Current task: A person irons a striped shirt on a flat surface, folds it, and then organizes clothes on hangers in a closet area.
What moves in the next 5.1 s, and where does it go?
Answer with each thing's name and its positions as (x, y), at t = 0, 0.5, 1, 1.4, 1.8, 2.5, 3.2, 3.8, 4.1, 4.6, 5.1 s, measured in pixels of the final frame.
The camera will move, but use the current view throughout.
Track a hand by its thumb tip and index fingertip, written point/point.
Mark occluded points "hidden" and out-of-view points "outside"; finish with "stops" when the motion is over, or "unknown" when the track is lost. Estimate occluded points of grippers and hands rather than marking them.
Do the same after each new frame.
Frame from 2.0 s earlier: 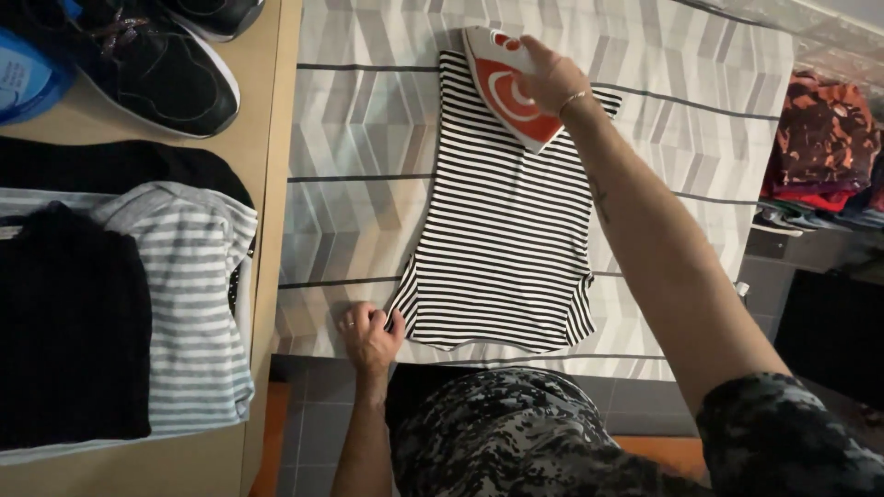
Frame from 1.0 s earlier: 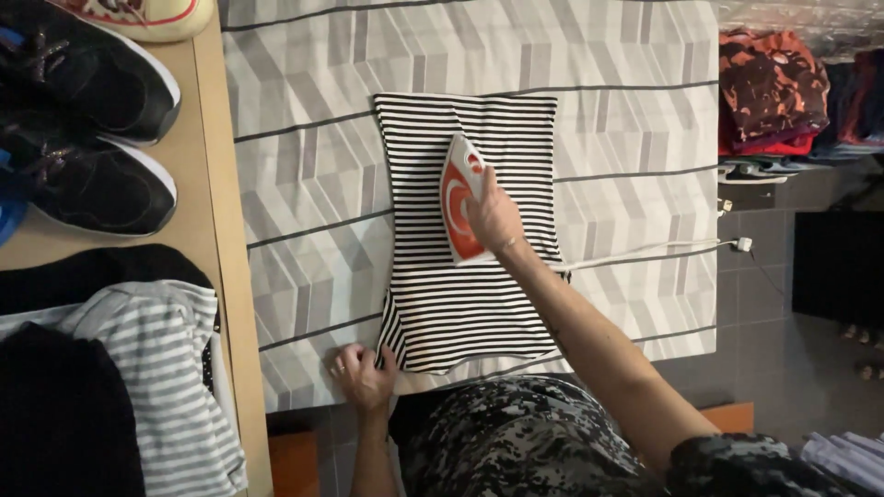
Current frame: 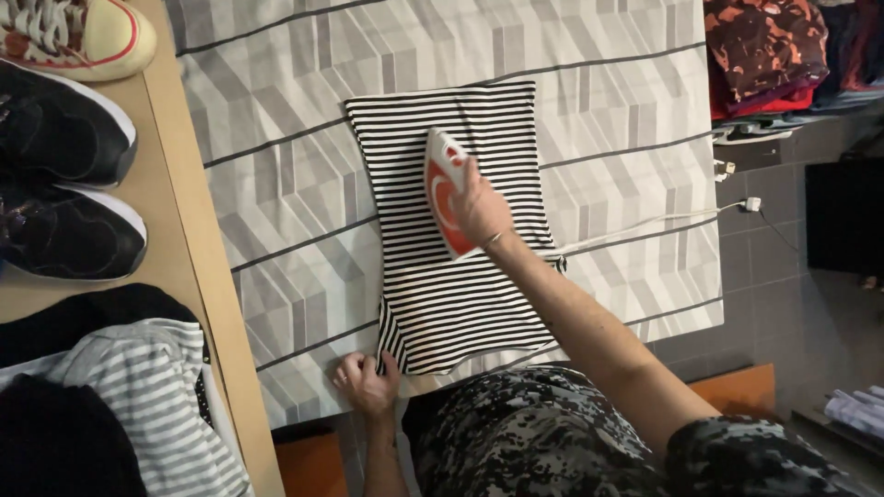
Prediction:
orange and white iron: (452, 193) (490, 113) (491, 188) (493, 186) (501, 168) (527, 137) (533, 124) (521, 224) (514, 259) (550, 320) (595, 335)
right hand: (454, 191)/(468, 161) (496, 98)/(501, 79) (501, 187)/(518, 150) (501, 177)/(513, 161) (508, 156)/(521, 136) (542, 125)/(555, 106) (544, 110)/(558, 86) (528, 222)/(530, 187) (520, 269)/(514, 231) (546, 339)/(536, 304) (592, 342)/(598, 304)

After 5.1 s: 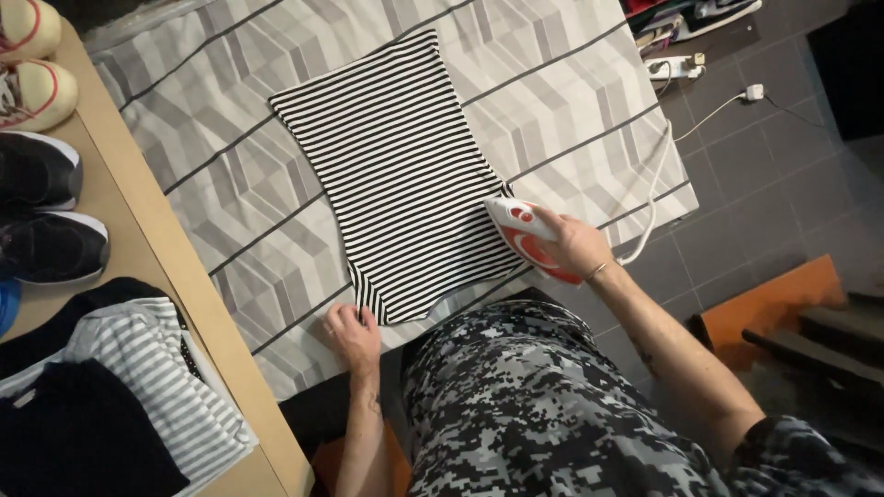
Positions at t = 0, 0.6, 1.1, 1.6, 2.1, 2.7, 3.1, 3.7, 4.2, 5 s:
orange and white iron: (535, 239) (492, 212) (503, 231) (433, 239) (373, 254) (379, 297) (372, 306) (364, 297) (377, 316) (477, 220)
left hand: (365, 309)/(358, 311) (410, 294)/(396, 271) (406, 302)/(389, 282) (371, 314)/(352, 309) (364, 315)/(359, 315) (363, 314)/(359, 315) (360, 315)/(358, 317) (340, 323)/(343, 316) (314, 335)/(324, 330) (408, 279)/(384, 257)
right hand: (532, 246)/(531, 209) (489, 214)/(497, 179) (501, 235)/(504, 201) (435, 243)/(436, 213) (369, 258)/(377, 226) (375, 303)/(385, 270) (372, 315)/(380, 279) (359, 301)/(371, 270) (370, 314)/(371, 285) (471, 225)/(473, 192)

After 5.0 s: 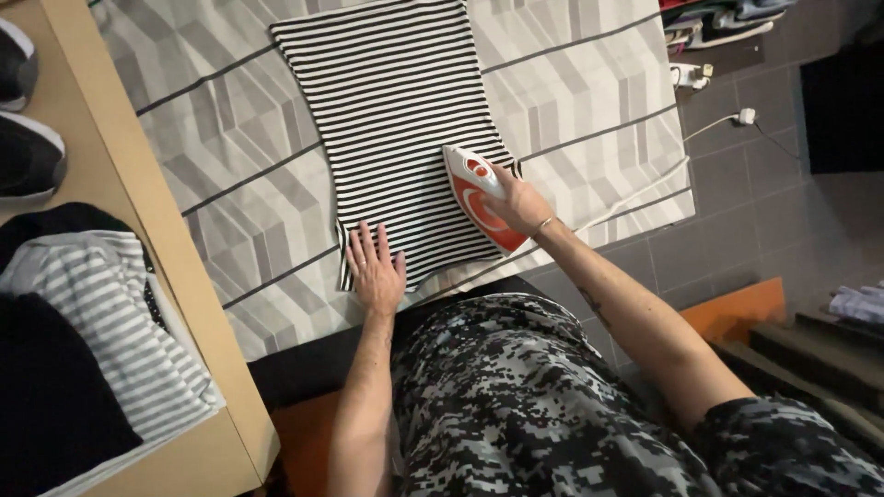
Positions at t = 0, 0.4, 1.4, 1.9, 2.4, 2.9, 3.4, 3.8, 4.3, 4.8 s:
orange and white iron: (486, 199) (505, 225) (488, 170) (445, 61) (450, 5) (520, 108) (688, 214) (777, 229) (772, 205) (697, 135)
left hand: (402, 252)/(380, 225) (405, 251)/(381, 224) (400, 232)/(374, 206) (399, 228)/(373, 201) (400, 224)/(374, 199) (406, 233)/(377, 206) (407, 293)/(399, 263) (405, 310)/(400, 282) (411, 327)/(394, 294) (417, 359)/(396, 349)
right hand: (479, 203)/(486, 169) (510, 233)/(512, 198) (482, 172)/(493, 141) (448, 55)/(459, 53) (447, 1)/outside (523, 116)/(529, 79) (685, 243)/(706, 224) (770, 257)/(771, 266) (748, 235)/(762, 226) (698, 152)/(703, 150)

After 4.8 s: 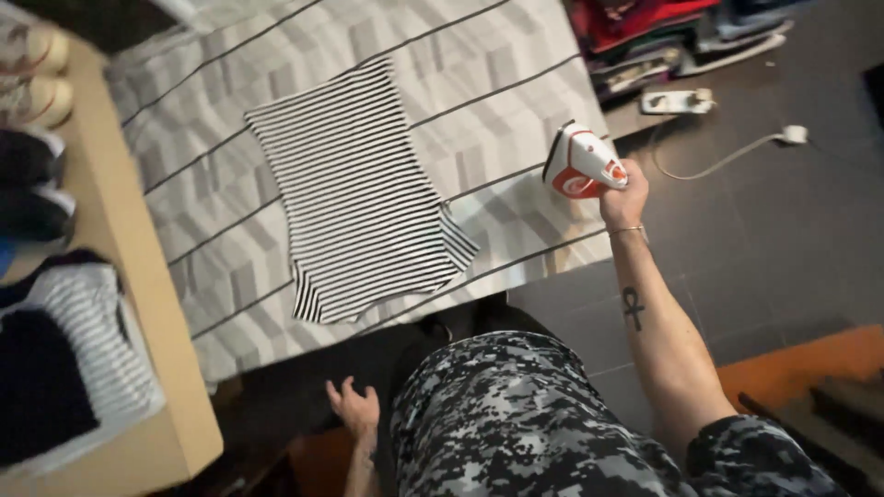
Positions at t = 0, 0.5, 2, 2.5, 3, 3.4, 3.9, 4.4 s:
orange and white iron: (584, 163) (570, 175) (564, 184) stops
left hand: (368, 386)/(351, 375) (388, 415)/(383, 413) unknown
right hand: (608, 179)/(610, 176) (580, 186)/(583, 178) (595, 291)/(600, 284) (527, 357)/(520, 350) (504, 431)/(508, 426) (521, 402)/(525, 397) (527, 377)/(533, 374) (472, 291)/(479, 282)

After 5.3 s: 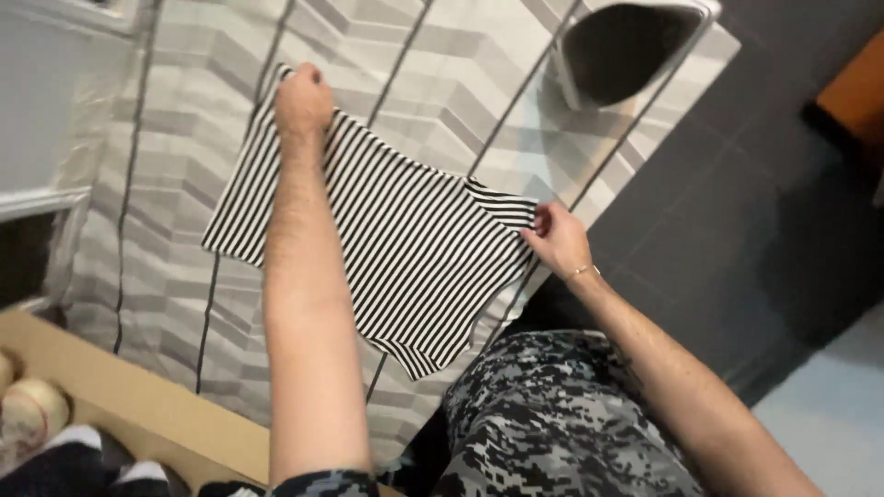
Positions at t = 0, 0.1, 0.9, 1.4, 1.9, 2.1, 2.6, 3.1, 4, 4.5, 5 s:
black and white striped shirt: (384, 232) (382, 228) (365, 240) (362, 242) (365, 238) (365, 239) (369, 225) (369, 225) (376, 227) (378, 223) (370, 211)
left hand: (317, 84)/(319, 83) (319, 82)/(311, 85) (277, 117)/(280, 111) (280, 124)/(276, 114) (277, 117)/(267, 107) (280, 122)/(268, 107) (326, 268)/(311, 262) (408, 363)/(372, 367) (341, 306)/(327, 312) (290, 252)/(274, 258) (239, 227)/(218, 225)
right hand: (525, 231)/(535, 214) (524, 224)/(534, 212) (508, 279)/(509, 278) (480, 301)/(480, 265) (484, 288)/(484, 288) (473, 299)/(480, 290) (459, 330)/(468, 326) (450, 397)/(456, 391) (425, 353)/(426, 344) (448, 324)/(457, 329) (454, 325)/(459, 323)

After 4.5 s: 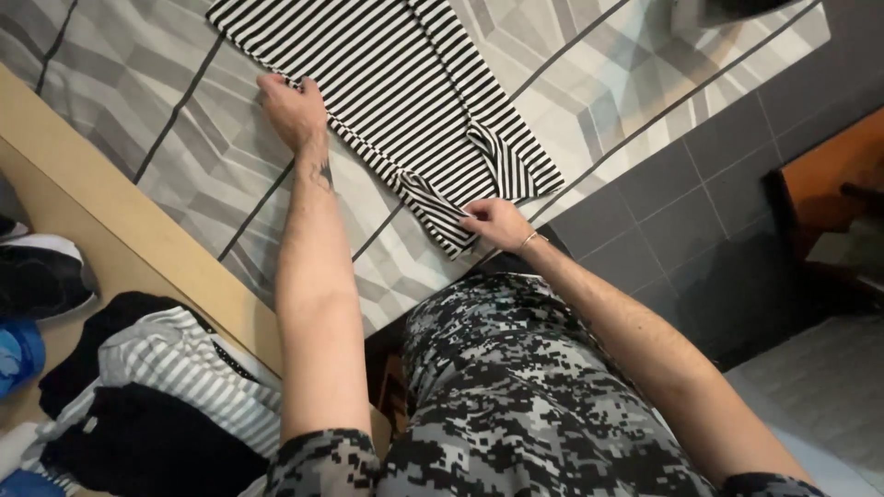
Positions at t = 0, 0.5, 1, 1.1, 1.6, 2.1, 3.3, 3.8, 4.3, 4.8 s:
black and white striped shirt: (401, 104) (393, 90) (402, 88) (405, 92) (407, 92) (407, 93) (394, 83) (402, 82) (403, 89) (410, 83)
left hand: (306, 80)/(285, 79) (248, 30)/(223, 14) outside outside outside outside (403, 117)/(394, 107) (443, 186)/(445, 160) (434, 183)/(436, 163) (472, 272)/(457, 245)
right hand: (460, 220)/(467, 228) (463, 225)/(466, 226) (471, 230)/(473, 232) (473, 230)/(475, 233) (458, 214)/(470, 212) (475, 216)/(481, 223) (541, 187)/(547, 196) (567, 188)/(573, 190) (545, 196)/(554, 168) (552, 197)/(539, 181)

